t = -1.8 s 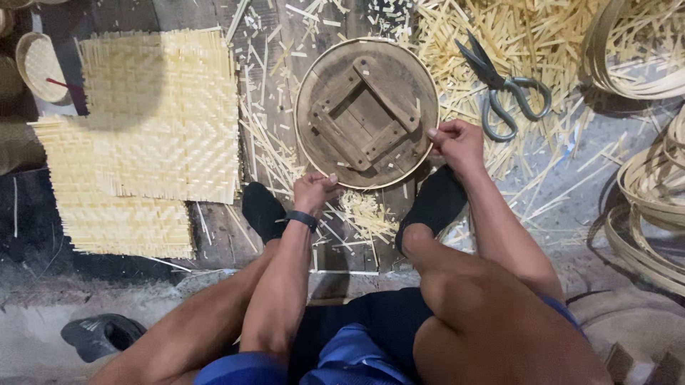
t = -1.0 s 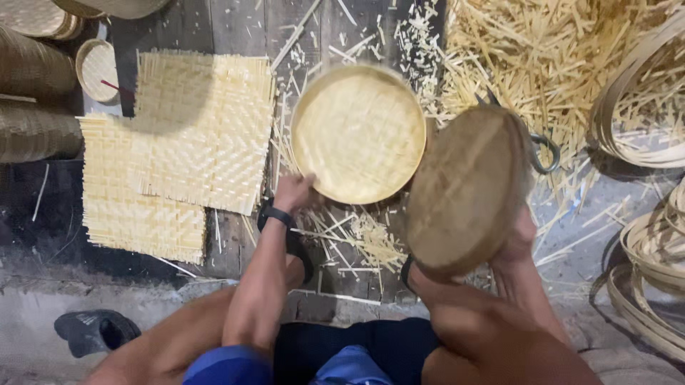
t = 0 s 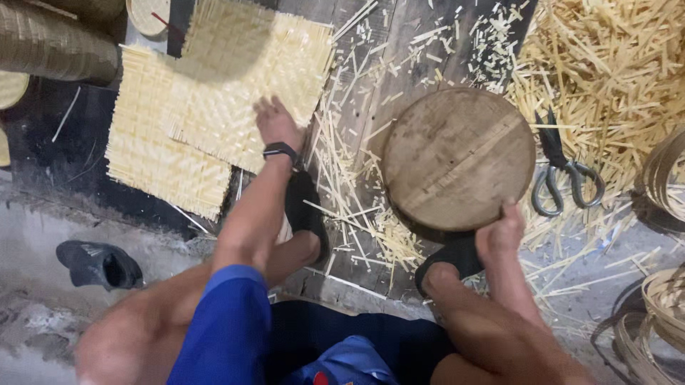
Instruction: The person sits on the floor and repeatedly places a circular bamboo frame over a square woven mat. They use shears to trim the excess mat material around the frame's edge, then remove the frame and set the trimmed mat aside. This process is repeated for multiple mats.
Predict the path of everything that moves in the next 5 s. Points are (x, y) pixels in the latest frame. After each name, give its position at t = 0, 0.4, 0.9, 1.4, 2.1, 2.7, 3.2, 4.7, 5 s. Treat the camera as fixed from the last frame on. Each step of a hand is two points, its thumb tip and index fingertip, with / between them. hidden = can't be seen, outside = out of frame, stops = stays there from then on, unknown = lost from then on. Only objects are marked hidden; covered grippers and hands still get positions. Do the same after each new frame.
round wooden mold: (458, 159) (434, 132) (434, 132) (434, 132) (434, 132) hidden hidden hidden hidden
woven bamboo mat: (252, 83) (247, 78) (403, 127) (433, 137) (484, 156) (434, 125) (413, 118) (426, 153) (426, 153)
thin bamboo hoop: hidden hidden hidden hidden hidden hidden outside (437, 176) (433, 142)
left hand: (308, 128)/(275, 96) (273, 117)/(266, 118) (406, 206)/(411, 196) (368, 149)/(356, 143) (425, 217)/(429, 213) (371, 136)/(347, 139) (358, 128)/(335, 130) (355, 106)/(349, 131) (337, 109)/(341, 130)
right hand: (509, 195)/(502, 181) (465, 197)/(452, 200) (536, 166)/(505, 166) (485, 209)/(493, 208) (421, 181)/(432, 147) (461, 171)/(480, 143) outside (554, 127)/(546, 151) (569, 129)/(546, 126)

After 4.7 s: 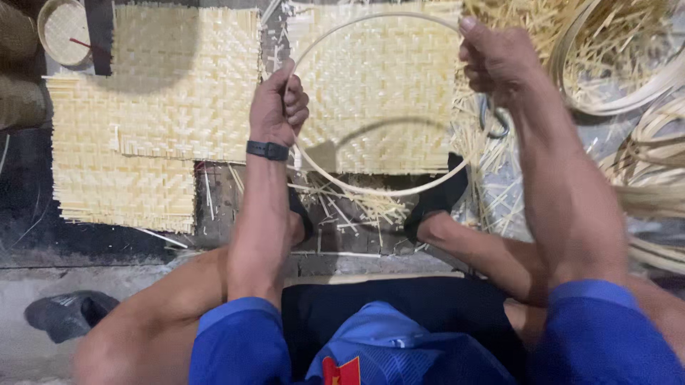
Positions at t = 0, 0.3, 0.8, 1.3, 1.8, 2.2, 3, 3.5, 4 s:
thin bamboo hoop: (382, 104) (369, 72) (367, 90) (369, 94) (370, 91) (364, 92) (368, 90) (368, 97) (373, 93)
left hand: (287, 60)/(288, 86) (270, 68)/(280, 88) (292, 96)/(286, 84) (297, 95)/(291, 92) (299, 94)/(292, 92) (294, 76)/(283, 64) (355, 7)/(354, 15) (350, 20)/(341, 35) (303, 15)/(294, 11)
right hand: (464, 21)/(465, 49) (477, 19)/(458, 27) (441, 79)/(444, 69) (442, 86)/(445, 80) (440, 86)/(447, 83) (410, 101)/(430, 69) (388, 14)/(388, 13) (424, 39)/(417, 63) (319, 4)/(332, 23)

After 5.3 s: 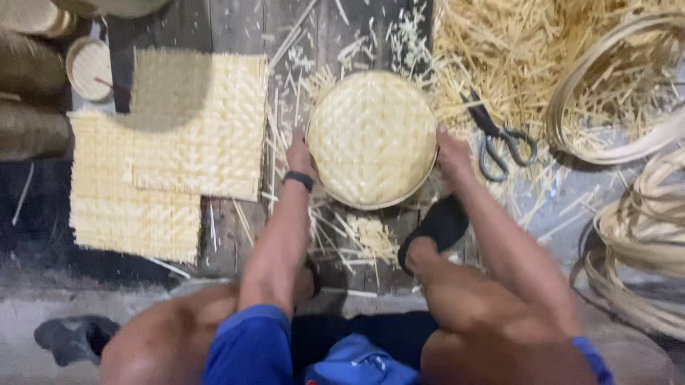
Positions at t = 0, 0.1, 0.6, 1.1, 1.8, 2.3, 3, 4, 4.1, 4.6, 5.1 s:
round wooden mold: hidden hidden (384, 121) (392, 123) (389, 133) (386, 113) (393, 118) (394, 127) (392, 127) (392, 133) (393, 136)
woven bamboo mat: (371, 139) (371, 141) (384, 122) (392, 124) (388, 134) (384, 115) (391, 120) (392, 129) (390, 129) (391, 135) (391, 138)
thin bamboo hoop: (371, 140) (371, 140) (384, 121) (392, 125) (389, 134) (386, 113) (393, 118) (394, 127) (392, 127) (392, 133) (393, 136)
large metal shears: (493, 133) (493, 133) (493, 133) (493, 133) (487, 123) (467, 138) (472, 126) (458, 103) (464, 111) (457, 110) (450, 102)
left hand: (296, 127)/(312, 132) (298, 128)/(313, 130) (302, 95)/(321, 97) (372, 144)/(356, 108) (425, 128)/(384, 98) (413, 140)/(409, 99) (404, 163)/(421, 121) (425, 152)/(403, 117) (419, 156)/(402, 119) (402, 175)/(409, 133) (384, 177)/(407, 143)
right hand: (437, 128)/(430, 141) (441, 124)/(424, 128) (458, 113)/(449, 115) (404, 122)/(393, 84) (494, 150)/(513, 136) (462, 151)/(474, 145) (467, 135)/(481, 132) (468, 122)/(480, 105) (468, 124)/(480, 114) (465, 128)/(483, 116) (461, 119)/(476, 113)

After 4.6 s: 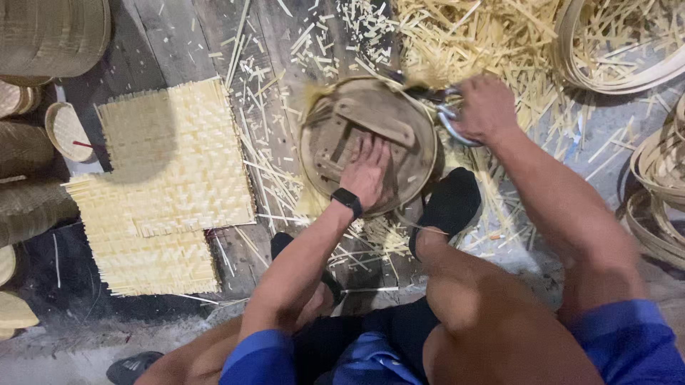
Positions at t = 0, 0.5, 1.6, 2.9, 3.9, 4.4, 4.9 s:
large metal shears: (439, 96) (429, 88) (436, 111) (444, 115) (458, 77) (481, 96) (481, 96)
left hand: (390, 187)/(386, 141) (371, 193)/(387, 152) (389, 191)/(399, 134) (400, 194)/(387, 145) (366, 209)/(384, 167) (377, 87)/(375, 82) (335, 95)/(330, 98)
right hand: (452, 114)/(472, 94) (446, 104)/(465, 91) (441, 115)/(468, 91) (466, 111)/(461, 96) (461, 95)/(482, 93) (425, 137)/(429, 137) (423, 147)/(432, 142)

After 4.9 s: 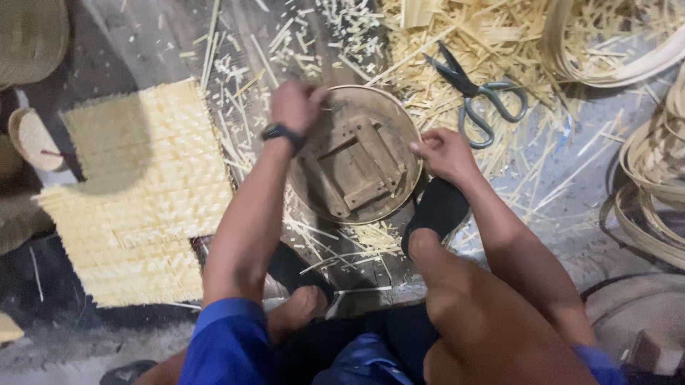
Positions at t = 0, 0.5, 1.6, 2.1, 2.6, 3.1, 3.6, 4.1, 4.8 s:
round wooden mold: (355, 155) (360, 141) (352, 115) (437, 190) (363, 122) (333, 115) (333, 115) (333, 115) hidden
woven bamboo mat: (355, 155) (360, 141) (327, 107) (321, 106) hidden hidden hidden hidden hidden
thin bamboo hoop: (355, 155) (360, 141) (332, 111) (321, 106) hidden hidden hidden hidden hidden
woven bamboo mat: (148, 166) (148, 166) (148, 166) (148, 166) (148, 166) (138, 181) (151, 173) (167, 161) (342, 105)
left hand: (323, 93)/(318, 96) (293, 150)/(288, 149) (303, 194)/(282, 184) (285, 156)/(287, 156) (249, 135)/(194, 126) (190, 176)/(194, 184) (179, 197)/(162, 207) (184, 223)/(191, 227) (271, 142)/(265, 135)
right hand: (415, 148)/(424, 143) (430, 137)/(433, 124) (338, 159)/(347, 138) (487, 182)/(456, 157) (429, 125)/(402, 113) (399, 168)/(389, 176) (409, 172)/(399, 178) (407, 177)/(401, 183) (434, 114)/(431, 103)

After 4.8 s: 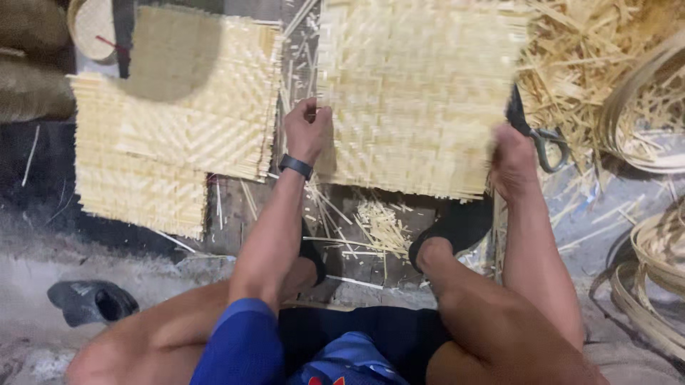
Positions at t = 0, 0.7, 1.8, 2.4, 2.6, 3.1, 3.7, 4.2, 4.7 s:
woven bamboo mat: (417, 94) (416, 97) (396, 91) (400, 139) stops
thin bamboo hoop: hidden hidden hidden outside (475, 131) (406, 147) (404, 184) (397, 135) (406, 116)
left hand: (328, 108)/(323, 101) (330, 109)/(324, 104) (323, 110)/(309, 103) (314, 83)/(279, 60) (299, 63)/(340, 67) (282, 129)/(296, 146) (304, 132)/(309, 154) (291, 117)/(306, 130) (328, 111)/(323, 92)
right hand: (494, 132)/(492, 123) (406, 145)/(412, 110) (592, 99)/(646, 87) outside (639, 244)/(614, 239) (556, 135)/(515, 150) (533, 143)/(508, 168) (517, 142)/(496, 140) (483, 132)/(491, 127)

